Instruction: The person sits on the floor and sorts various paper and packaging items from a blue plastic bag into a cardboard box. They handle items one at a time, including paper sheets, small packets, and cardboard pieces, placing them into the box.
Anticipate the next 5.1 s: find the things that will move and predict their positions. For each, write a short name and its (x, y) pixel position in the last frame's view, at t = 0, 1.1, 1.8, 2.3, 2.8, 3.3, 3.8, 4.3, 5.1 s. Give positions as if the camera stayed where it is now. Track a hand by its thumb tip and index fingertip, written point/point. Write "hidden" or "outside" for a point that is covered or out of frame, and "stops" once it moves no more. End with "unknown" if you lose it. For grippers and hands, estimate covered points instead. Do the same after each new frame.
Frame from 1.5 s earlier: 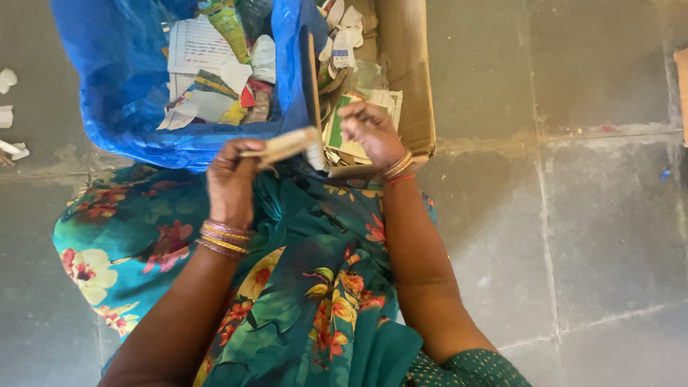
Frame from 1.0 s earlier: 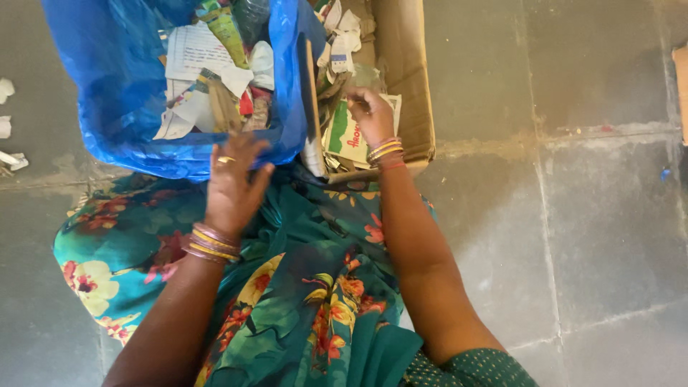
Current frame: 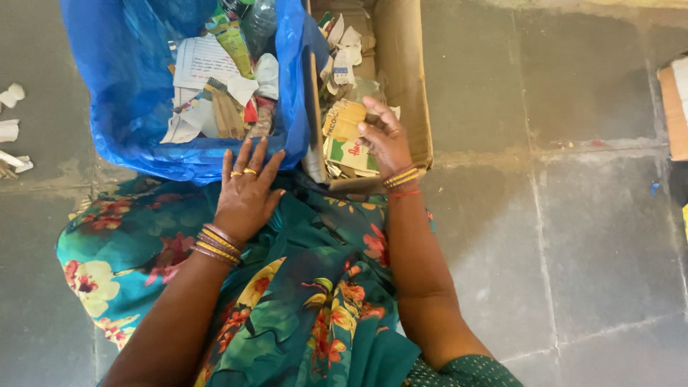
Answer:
small square brown cardboard piece: (345, 119) (305, 176) (305, 174) (304, 173) (309, 165) (303, 168) (232, 131) (260, 91) (260, 91)
white and green Arokya milk pouch: (353, 153) (353, 153) (353, 153) (353, 153) (353, 153) (353, 153) (353, 153) (353, 153) (344, 131)
left hand: (281, 192)/(282, 152) (294, 183)/(297, 185) (299, 186)/(303, 179) (286, 176)/(288, 166) (285, 174)/(289, 162) (290, 181)/(287, 177) (230, 153)/(215, 137) (256, 167)/(243, 146) (262, 171)/(258, 153)
right hand: (363, 128)/(367, 105) (328, 149)/(317, 134) (320, 162)/(312, 153) (322, 168)/(316, 160) (322, 169)/(311, 151) (327, 160)/(314, 159) (370, 128)/(366, 121) (336, 149)/(325, 122) (344, 142)/(351, 131)

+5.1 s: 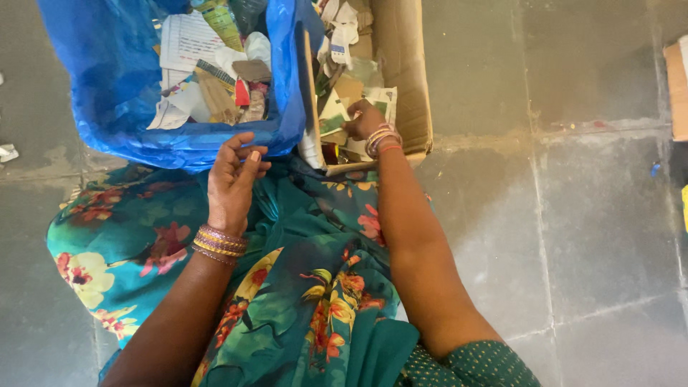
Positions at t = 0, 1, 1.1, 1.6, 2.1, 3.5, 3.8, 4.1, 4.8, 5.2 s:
white and green Arokya milk pouch: (342, 114) (358, 113) (357, 113) (372, 115) (359, 94) (301, 145) (223, 116) (176, 75) (195, 65) (195, 65)
left hand: (255, 155)/(251, 137) (258, 158)/(257, 140) (257, 156)/(254, 140) (266, 160)/(270, 149) (272, 163)/(277, 152) (257, 157)/(261, 141) (172, 119)/(169, 106) (143, 110)/(145, 93) (237, 152)/(233, 133) (254, 167)/(252, 146)
right hand: (342, 124)/(349, 112) (343, 162)/(339, 119) (345, 152)/(340, 123) (378, 111)/(375, 103) (381, 107)/(376, 92) (353, 105)/(350, 101) (384, 92)/(380, 87) (362, 125)/(361, 118) (350, 153)/(357, 139) (350, 145)/(351, 141)

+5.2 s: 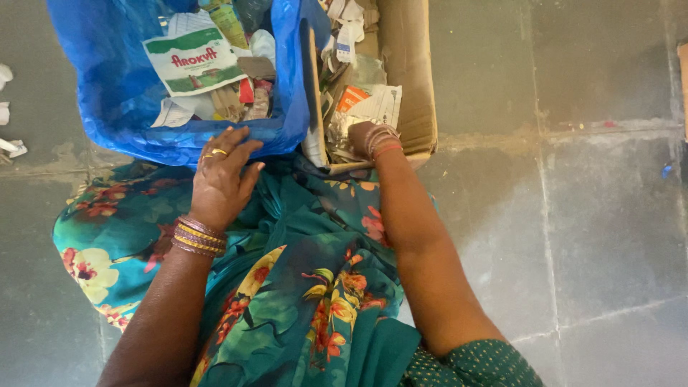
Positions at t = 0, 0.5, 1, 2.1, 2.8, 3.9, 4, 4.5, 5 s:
tiny brown cardboard scrap: hidden (339, 114) (307, 156) (228, 125) hidden hidden hidden hidden hidden
dark green foil-backed packet: (340, 133) (340, 133) (340, 133) (362, 135) (346, 129) (311, 165) (297, 164) (289, 166) (263, 151)
left hand: (260, 165)/(258, 143) (262, 166)/(260, 146) (291, 183)/(292, 147) (240, 120)/(234, 98) (259, 128)/(258, 113) (282, 161)/(280, 152) (264, 157)/(258, 152) (247, 166)/(242, 162) (213, 149)/(209, 149)
right hand: (356, 143)/(357, 139) (344, 114)/(342, 110) (313, 136)/(310, 132) (353, 147)/(354, 140) (351, 150)/(349, 124) (337, 165)/(327, 143) (335, 173)/(324, 140) (331, 161)/(328, 140) (345, 138)/(338, 131)

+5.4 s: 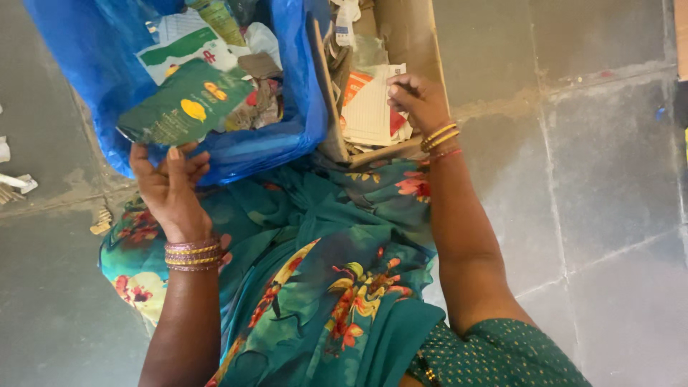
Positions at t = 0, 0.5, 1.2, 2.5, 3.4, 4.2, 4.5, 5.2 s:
dark green foil-backed packet: (185, 105) (209, 71) stops
torn white lined paper sheet: (371, 108) (377, 109) (374, 100) (313, 154) (301, 159) (266, 81) (215, 116) (217, 119)
orange and white printed packet: (355, 87) (355, 87) (355, 87) (355, 87) (355, 87) (355, 87) (355, 87) (357, 109)
left hand: (174, 152)/(144, 135) (189, 154)/(164, 133) (187, 152)/(171, 134) (286, 184)/(284, 165) (252, 173)/(255, 156) (231, 168)/(242, 161) (229, 168)/(240, 161) (242, 169)/(252, 162)
right hand: (394, 89)/(390, 83) (377, 97)/(378, 88) (385, 104)/(402, 78) (354, 133)/(353, 117) (366, 126)/(363, 119) (345, 86)/(341, 71) (306, 106)/(299, 90) (359, 121)/(375, 90)

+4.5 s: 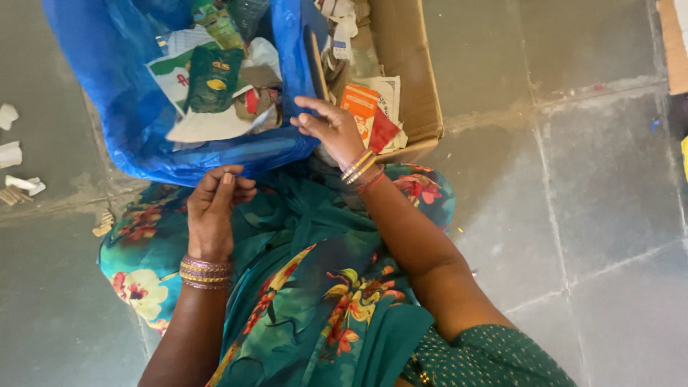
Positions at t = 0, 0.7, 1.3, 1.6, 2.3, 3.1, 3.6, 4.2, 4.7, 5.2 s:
orange and white printed packet: (358, 113) (354, 120) (365, 115) (365, 122) (339, 182) (306, 170) (309, 177) (278, 94) (237, 90) (237, 90)
left hand: (228, 176)/(239, 170) (241, 177)/(251, 171) (255, 178)/(259, 170) (273, 184)/(273, 170) (295, 198)/(288, 167) (255, 179)/(255, 171) (262, 181)/(268, 175) (264, 187)/(271, 180) (320, 248)/(328, 237) (323, 271)/(337, 247)
right hand: (304, 117)/(298, 101) (357, 132)/(372, 102) (376, 105)/(381, 91) (387, 113)/(383, 104) (366, 163)/(357, 156) (356, 162)/(348, 139) (360, 164)/(351, 144) (336, 106)/(332, 85) (297, 227)/(273, 208) (288, 302)/(268, 263)

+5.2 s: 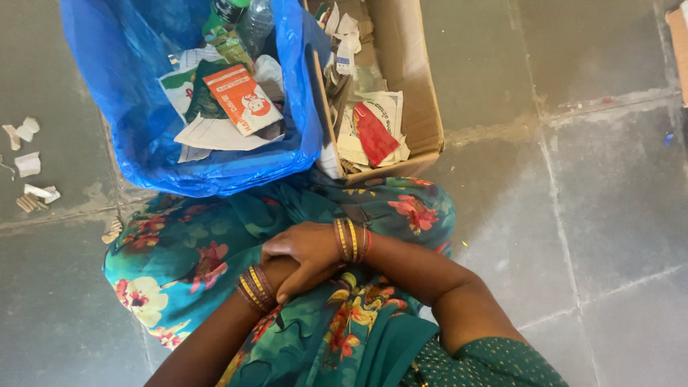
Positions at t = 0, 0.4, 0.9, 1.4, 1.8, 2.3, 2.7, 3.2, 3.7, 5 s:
yellow cardboard strip: hidden hidden hidden hidden hidden (379, 100) (395, 93) (338, 146) (332, 153) (187, 93)
left hand: (324, 275)/(338, 251) (325, 258)/(314, 228) (307, 311)/(320, 258) (300, 245)/(304, 227) (316, 242)/(321, 222) (313, 231)/(321, 217) (301, 211)/(312, 203) (309, 199)/(298, 171) (301, 197)/(301, 176) (250, 181)/(243, 158)
right hand: (288, 302)/(269, 265) (278, 315)/(245, 271) (282, 316)/(244, 267) (347, 134)/(341, 127) (347, 139)/(336, 122) (387, 103)/(393, 96) (432, 87)/(433, 71) (368, 117)/(365, 90) (387, 102)/(371, 96) (375, 110)/(372, 95)

